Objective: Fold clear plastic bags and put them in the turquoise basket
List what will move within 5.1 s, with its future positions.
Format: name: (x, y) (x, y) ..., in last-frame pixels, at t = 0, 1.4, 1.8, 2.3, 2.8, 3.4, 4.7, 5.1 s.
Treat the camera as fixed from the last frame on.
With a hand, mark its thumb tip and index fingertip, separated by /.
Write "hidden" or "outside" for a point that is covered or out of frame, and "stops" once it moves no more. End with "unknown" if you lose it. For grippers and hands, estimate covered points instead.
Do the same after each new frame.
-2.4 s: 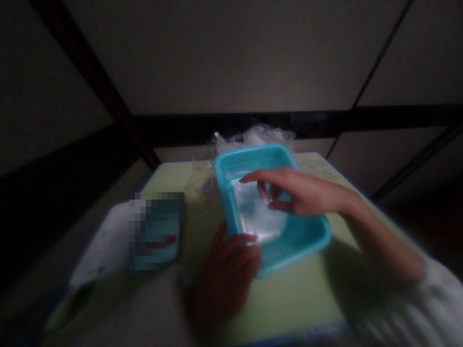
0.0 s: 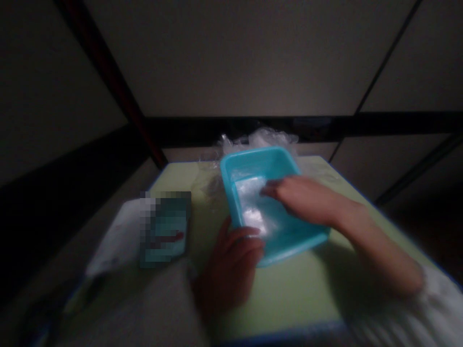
turquoise plastic basket: (273, 205) (189, 164) stops
folded clear plastic bag: (256, 204) hidden hidden (193, 170) stops
clear plastic bag: hidden hidden hidden hidden hidden (281, 161) (276, 112) (269, 190)
left hand: (256, 254)/(266, 257) (204, 178)/(202, 173) (206, 185)/(205, 170) (252, 230)/(259, 228) (255, 255)/(264, 252) (251, 254)/(258, 266) (254, 250)/(263, 252) (243, 234)/(234, 199)
right hand: (276, 195)/(265, 200) (288, 200)/(282, 201) (281, 190)/(276, 176) (274, 192)/(269, 173) (272, 197)/(264, 183) (287, 177)/(281, 161) (290, 117)/(286, 70) (283, 220)/(274, 216)

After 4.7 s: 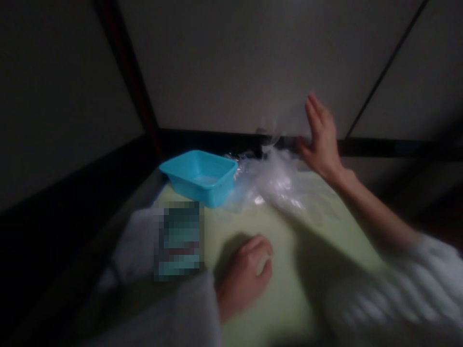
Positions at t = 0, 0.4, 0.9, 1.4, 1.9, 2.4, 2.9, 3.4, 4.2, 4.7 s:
clear plastic bag: (287, 135) (277, 202) (278, 219) (289, 245) (285, 249) (281, 249) (285, 245) (294, 245) (293, 267) (292, 271)
left hand: (265, 260)/(275, 262) (252, 245)/(248, 210) (254, 238)/(256, 242) (262, 234)/(259, 241) (252, 233)/(244, 224) (253, 234)/(249, 233) (279, 286)/(286, 274) (299, 346)/(308, 315) (296, 326)/(297, 271) (291, 326)/(295, 268)
right hand: (298, 140)/(298, 104) (290, 231)/(282, 228) (299, 229)/(297, 223) (306, 202)/(298, 208) (288, 233)/(282, 207) (284, 234)/(291, 237) (310, 304)/(266, 274) (310, 194)/(303, 189) (273, 263)/(253, 240) (273, 239)/(261, 217)

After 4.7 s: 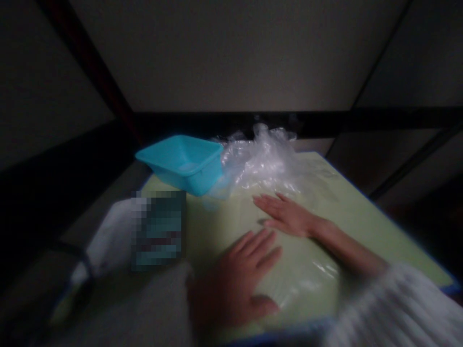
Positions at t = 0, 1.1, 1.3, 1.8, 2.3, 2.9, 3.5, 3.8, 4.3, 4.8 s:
left hand: (277, 313)/(285, 255) (257, 232)/(251, 209) (253, 230)/(249, 207) (237, 226)/(238, 224) (234, 217)/(236, 225) (249, 242)/(255, 211) (239, 240)/(250, 210) (233, 244)/(245, 209) (252, 263)/(262, 224) (259, 265)/(266, 232)
right hand: (263, 226)/(252, 203) (260, 237)/(250, 206) (259, 237)/(250, 206) (264, 218)/(258, 203) (268, 222)/(260, 216) (273, 231)/(265, 226) (273, 233)/(264, 228) (272, 234)/(262, 225) (277, 219)/(276, 220) (288, 210)/(277, 203)

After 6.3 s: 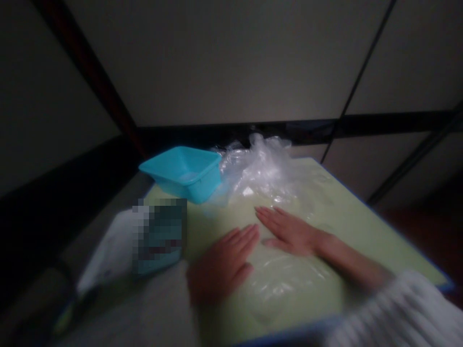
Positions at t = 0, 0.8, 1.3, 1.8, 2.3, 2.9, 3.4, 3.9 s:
clear plastic bag: (282, 263) (284, 259) (283, 256) (277, 241) (275, 240) stops
left hand: (250, 267)/(264, 241) (249, 274)/(267, 252) (240, 253)/(252, 244) (237, 244)/(244, 239) (264, 307)/(273, 253) (263, 306)/(274, 269) (276, 315)/(280, 277) (283, 318)/(291, 273)
right hand: (266, 246)/(256, 216) (288, 205)/(276, 200) (292, 203)/(282, 201) (292, 206)/(284, 205) (323, 282)/(316, 274) (326, 266)/(319, 274) (320, 261)/(311, 256) (302, 245)/(297, 240)

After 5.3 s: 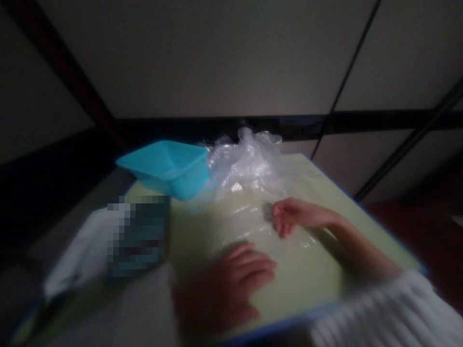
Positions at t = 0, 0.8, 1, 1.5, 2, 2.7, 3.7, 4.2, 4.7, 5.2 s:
clear plastic bag: (257, 231) (262, 238) (262, 239) (262, 241) (263, 252) (267, 266) (261, 272) (263, 269) (257, 265) (258, 265)
left hand: (269, 324)/(278, 283) (253, 296)/(257, 287) (253, 296)/(258, 289) (248, 298)/(259, 286) (255, 317)/(269, 301) outside/(290, 344) (235, 246)/(243, 224) (259, 310)/(274, 296) (238, 234)/(250, 243) (234, 233)/(246, 240)
right hand: (274, 223)/(278, 225) (274, 227)/(270, 226) (274, 228)/(270, 227) (275, 224)/(267, 215) (271, 221)/(267, 215) (256, 238)/(239, 235) (268, 210)/(264, 207) (268, 207)/(267, 203) (279, 248)/(279, 250) (285, 247)/(288, 250)

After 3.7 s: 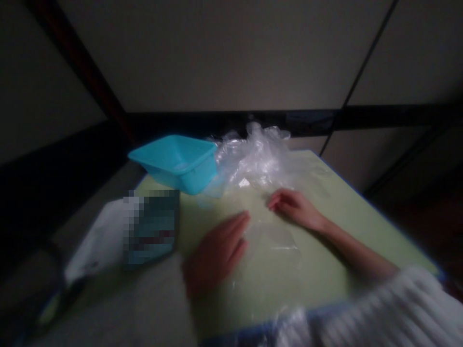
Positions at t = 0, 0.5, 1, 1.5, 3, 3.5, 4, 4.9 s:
clear plastic bag: (269, 266) (272, 263) (266, 259) (267, 260) (254, 255) (263, 220) (262, 219) (259, 217)
left hand: (243, 240)/(250, 219) (269, 303)/(283, 290) (247, 229)/(258, 237) (243, 227)/(254, 235) (237, 220)/(252, 236) (248, 231)/(254, 237) (243, 223)/(247, 230) (240, 223)/(248, 228)
right hand: (276, 205)/(272, 203) (276, 203)/(274, 199) (289, 244)/(288, 245) (295, 243)/(296, 246) (288, 269)/(289, 276) (279, 199)/(282, 202) (297, 233)/(295, 201) (290, 225)/(291, 206)

